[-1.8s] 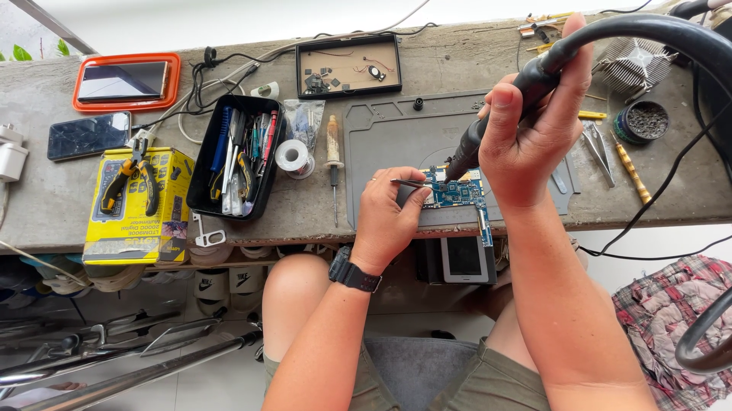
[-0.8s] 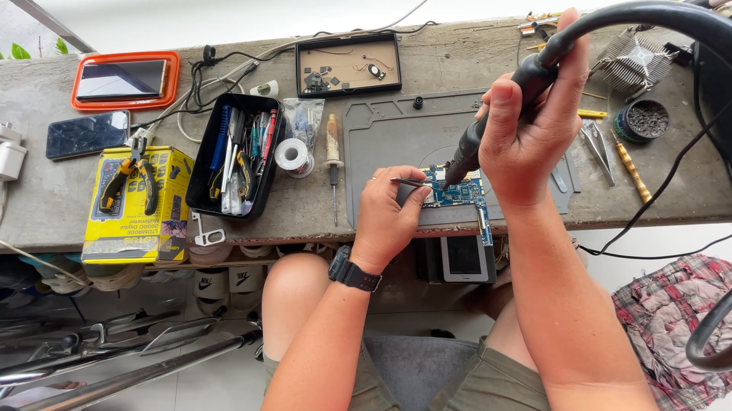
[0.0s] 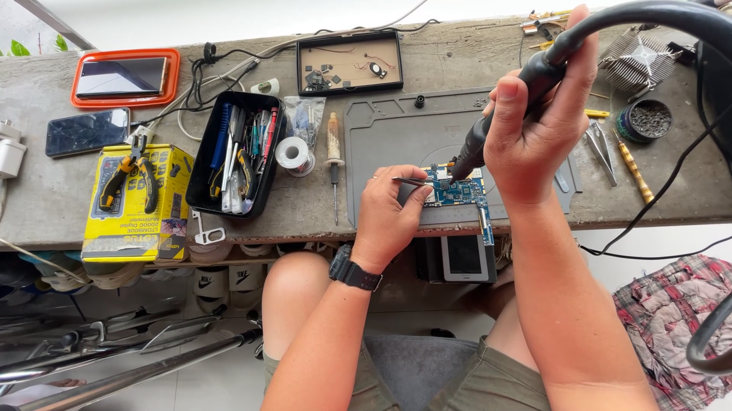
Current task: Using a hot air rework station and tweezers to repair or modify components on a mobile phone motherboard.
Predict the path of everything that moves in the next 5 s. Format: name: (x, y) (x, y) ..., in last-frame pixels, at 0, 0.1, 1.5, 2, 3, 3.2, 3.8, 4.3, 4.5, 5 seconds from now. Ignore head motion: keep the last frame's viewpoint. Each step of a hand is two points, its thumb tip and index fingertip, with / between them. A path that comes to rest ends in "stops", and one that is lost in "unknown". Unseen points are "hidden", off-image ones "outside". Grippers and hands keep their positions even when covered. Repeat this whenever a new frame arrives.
right hand: (516, 75)/(585, 21) (515, 77)/(586, 23) (518, 77)/(588, 20) (513, 78)/(581, 22) (516, 77)/(589, 23) (518, 77)/(593, 23) (515, 78)/(588, 23) (519, 76)/(587, 20) (519, 76)/(592, 22) (503, 85)/(573, 26)

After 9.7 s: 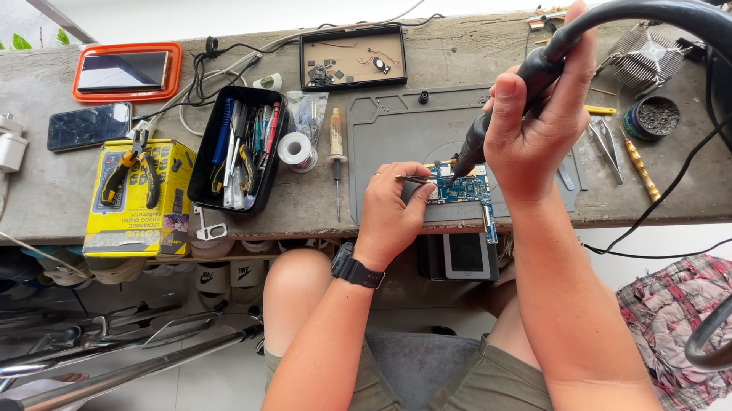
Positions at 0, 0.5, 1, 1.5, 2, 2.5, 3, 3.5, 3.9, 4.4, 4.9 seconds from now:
right hand: (513, 74)/(583, 17) (503, 80)/(572, 22) (501, 82)/(570, 19) (523, 68)/(591, 14) (505, 65)/(570, 13) (498, 81)/(565, 17) (514, 72)/(579, 12) (514, 73)/(579, 16) (511, 72)/(576, 12) (516, 72)/(585, 16) (514, 71)/(578, 13)

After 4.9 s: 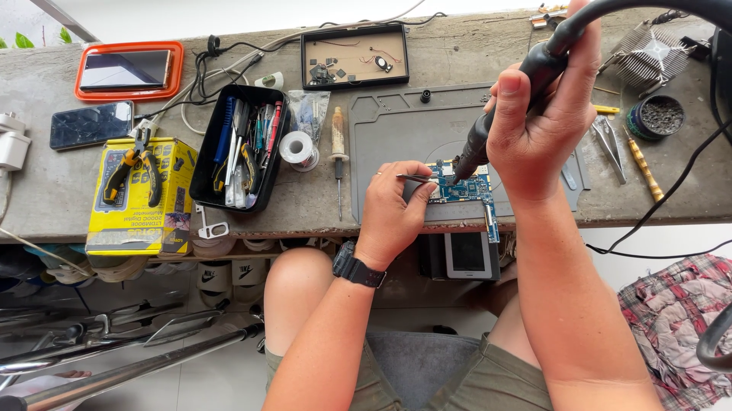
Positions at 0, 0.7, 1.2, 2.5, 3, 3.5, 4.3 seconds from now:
black hot air gun with hose: (538, 69) (507, 78) (469, 104) (537, 98) (566, 80) (569, 68) (537, 52)
metal tweezers: (416, 178) (390, 172) (391, 173) (404, 175) stops
left hand: (431, 185)/(428, 176) (409, 176)/(403, 169) (409, 176)/(404, 170) (421, 177)/(414, 173) (423, 177)/(417, 172) (423, 178)/(417, 173) (417, 181)/(413, 176)
right hand: (518, 69)/(582, 10) (483, 81)/(549, 19) (443, 110)/(501, 42) (513, 98)/(591, 35) (546, 79)/(616, 31) (551, 66)/(617, 22) (517, 45)/(554, 7)

